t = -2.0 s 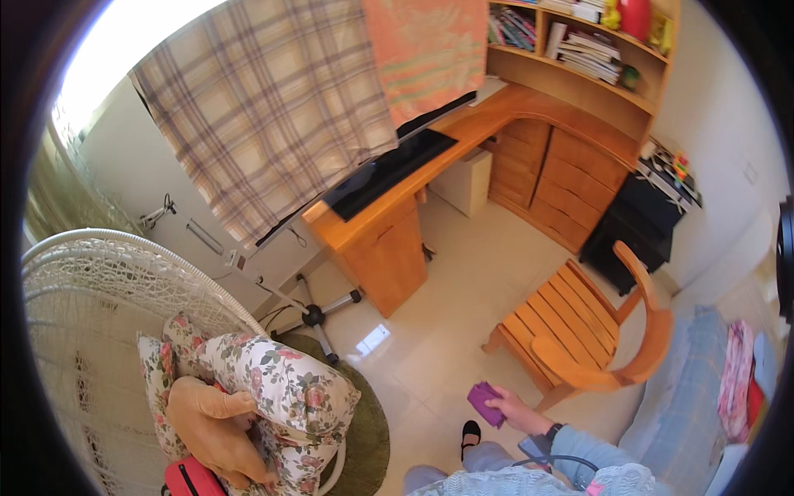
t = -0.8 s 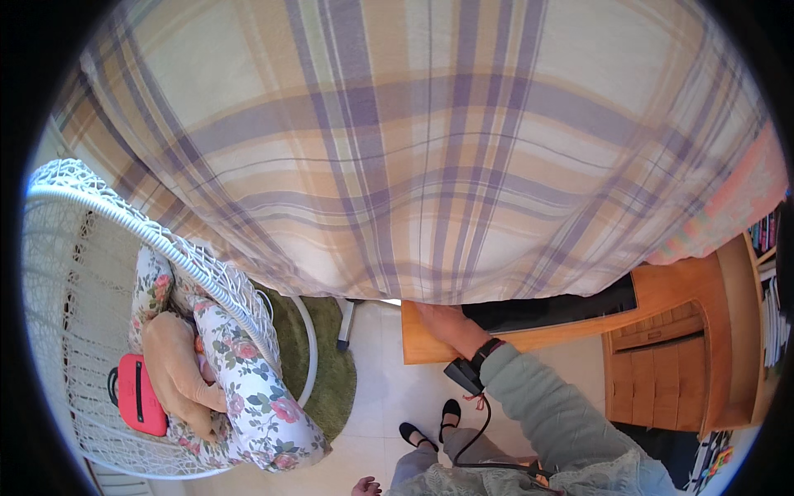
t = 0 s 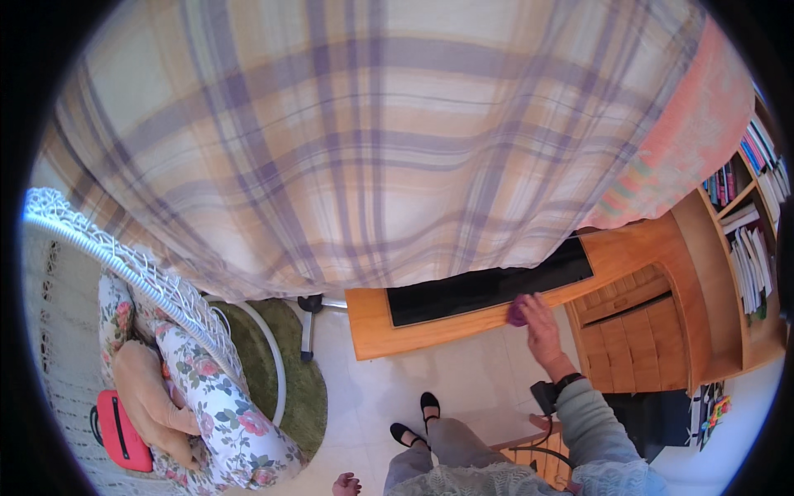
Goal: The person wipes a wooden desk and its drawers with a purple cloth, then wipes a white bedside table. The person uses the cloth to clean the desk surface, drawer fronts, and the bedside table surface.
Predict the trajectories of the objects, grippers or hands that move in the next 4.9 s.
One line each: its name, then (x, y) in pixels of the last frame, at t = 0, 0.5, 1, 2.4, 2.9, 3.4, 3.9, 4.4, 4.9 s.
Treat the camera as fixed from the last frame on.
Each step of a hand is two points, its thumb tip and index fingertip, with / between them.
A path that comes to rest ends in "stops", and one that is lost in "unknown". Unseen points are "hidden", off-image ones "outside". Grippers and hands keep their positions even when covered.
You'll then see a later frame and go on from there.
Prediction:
purple cloth: (517, 311) (532, 308) (448, 333) (458, 331) (460, 333) (455, 336) (458, 335) (455, 335) (445, 338)
wooden armchair: (541, 459) (541, 459) (541, 459) (480, 494) (487, 495) (493, 466) (497, 460) (484, 459) (453, 447)
left hand: (355, 479)/(354, 473) outside (431, 472)/(428, 468) (486, 495)/(485, 495) outside (478, 428)/(474, 424) (522, 455)/(521, 451) (508, 453)/(512, 443) (474, 440)/(476, 438)
right hand: (533, 322)/(523, 307) (548, 319)/(535, 301) (463, 335)/(438, 326) (471, 336)/(448, 327) (469, 334)/(448, 321) (466, 343)/(444, 330) (474, 346)/(446, 332) (472, 342)/(442, 333) (454, 346)/(437, 335)

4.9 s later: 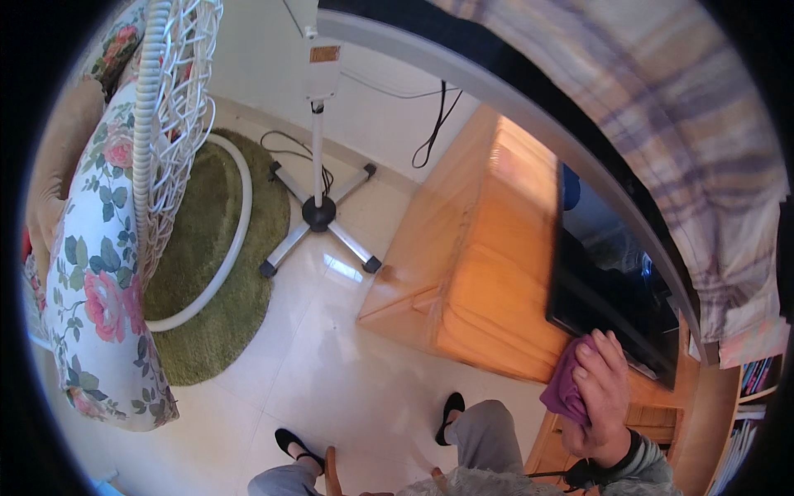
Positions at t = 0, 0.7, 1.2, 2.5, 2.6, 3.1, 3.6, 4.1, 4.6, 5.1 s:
purple cloth: (567, 383) (590, 370) (651, 389) (670, 315) (667, 318) (501, 301) (454, 251) (442, 173) (473, 134) (436, 317)
left hand: (401, 495)/(402, 493) (368, 430)/(365, 428) (361, 421)/(355, 414) (378, 409)/(372, 402) (378, 409)/(373, 402) (367, 403)/(360, 398) (350, 410)/(343, 404) (320, 424)/(313, 418) (351, 404)/(345, 398) (361, 406)/(356, 400)
right hand: (561, 403)/(570, 373) (591, 381)/(603, 361) (649, 398)/(661, 382) (668, 323)/(671, 307) (665, 327)/(670, 307) (512, 314)/(509, 277) (470, 270)/(465, 250) (463, 192)/(454, 172) (494, 149)/(488, 133) (460, 330)/(449, 299)

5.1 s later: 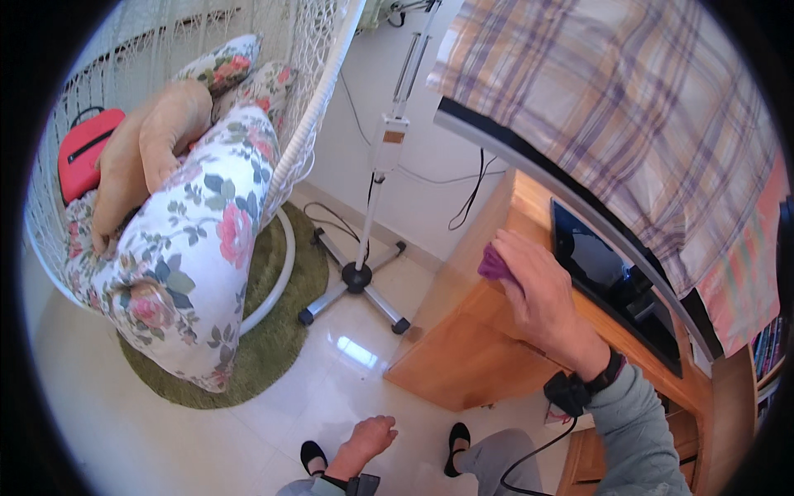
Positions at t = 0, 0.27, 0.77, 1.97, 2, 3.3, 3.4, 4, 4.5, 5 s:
purple cloth: (495, 264) (405, 375) (481, 279) (452, 308) (448, 312) (480, 325) (523, 323) (504, 330) (545, 335) (550, 365)
left hand: (395, 433)/(389, 428) (398, 433)/(393, 429) (401, 433)/(397, 429) (399, 437)/(393, 433) (399, 437)/(393, 434) (426, 451)/(421, 445) (424, 449)/(419, 443) (414, 449)/(409, 444) stops
right hand: (507, 277)/(503, 246) (420, 371)/(408, 356) (452, 301)/(456, 294) (431, 327)/(434, 322) (425, 333)/(428, 329) (465, 360)/(456, 350) (508, 353)/(498, 341) (489, 358)/(481, 345) (548, 349)/(543, 338) (534, 386)/(529, 379)

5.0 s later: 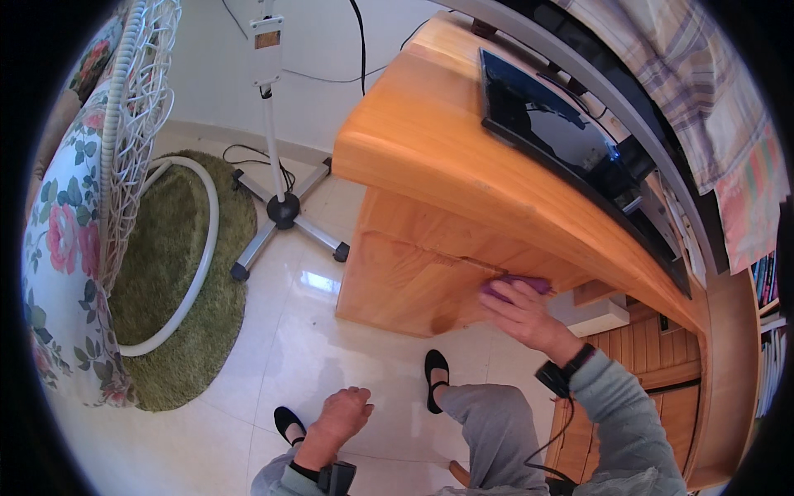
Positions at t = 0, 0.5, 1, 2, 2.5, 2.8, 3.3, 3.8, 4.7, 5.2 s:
purple cloth: (517, 288) (390, 260) (514, 308) (488, 325) (389, 303) (369, 306) (461, 330) (346, 304) (473, 335) (555, 351)
left hand: (370, 408)/(365, 400) (370, 408)/(365, 402) (371, 411)/(364, 405) (374, 412)/(369, 407) (382, 415)/(376, 410) (382, 414)/(377, 409) (384, 420)/(385, 414) (380, 425)/(380, 415) (380, 422)/(379, 418) (364, 407)/(359, 398)
right hand: (499, 318)/(491, 310) (380, 300)/(364, 285) (509, 336)/(498, 328) (482, 349)/(477, 344) (372, 327)/(368, 322) (359, 325)/(354, 320) (450, 350)/(451, 349) (332, 321)/(329, 318) (461, 353)/(465, 353) (547, 384)/(546, 369)

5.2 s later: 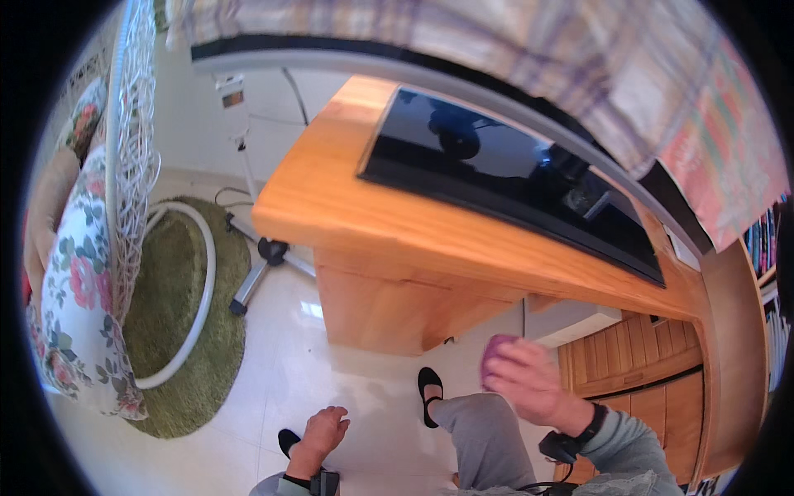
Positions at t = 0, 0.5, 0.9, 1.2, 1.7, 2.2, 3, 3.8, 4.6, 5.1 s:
purple cloth: (499, 358) (589, 282) (663, 309) (689, 302) (660, 247) (669, 250) (680, 273) (700, 311) (640, 319) (555, 298)
left hand: (350, 422)/(346, 414) (424, 352)/(432, 337) (495, 187)/(492, 147) (477, 187)/(459, 143) (468, 191)/(451, 149) (467, 194)/(452, 162) (455, 188)/(440, 162) (413, 173)/(398, 154) (442, 185)/(434, 162) (513, 204)/(493, 174)
right hand: (497, 390)/(488, 376) (579, 316)/(578, 304) (664, 321)/(667, 308) (684, 309)/(693, 291) (661, 254)/(660, 245) (671, 252)/(669, 246) (679, 280)/(678, 268) (699, 318)/(700, 309) (632, 327)/(646, 319) (548, 324)/(561, 305)

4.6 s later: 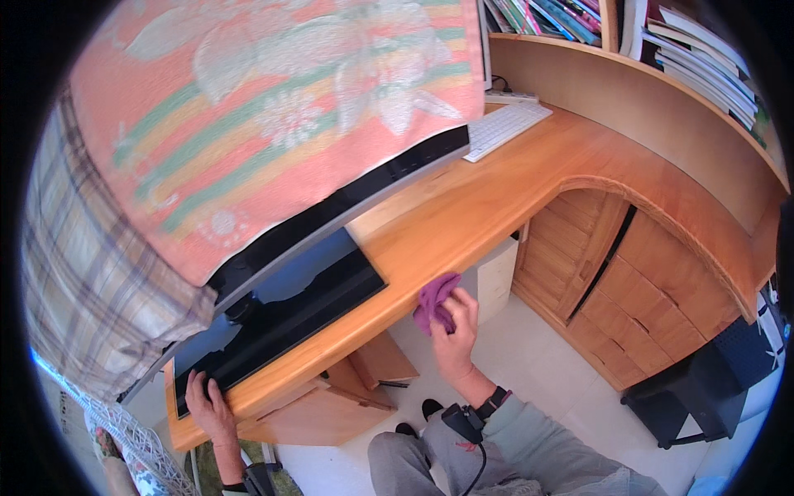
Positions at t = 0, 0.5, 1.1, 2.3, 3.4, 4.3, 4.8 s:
purple cloth: (435, 303) (279, 401) (441, 297) (716, 280) (744, 344) (725, 319) (681, 270)
left hand: (209, 384)/(201, 374) (220, 378)/(208, 367) (217, 388)/(205, 375) (462, 261)/(459, 219) (451, 259)/(450, 218) stops
right hand: (435, 316)/(441, 297) (297, 413)/(279, 406) (454, 313)/(447, 306) (717, 294)/(717, 286) (745, 348)/(754, 333) (719, 325)/(734, 317) (683, 281)/(691, 266)

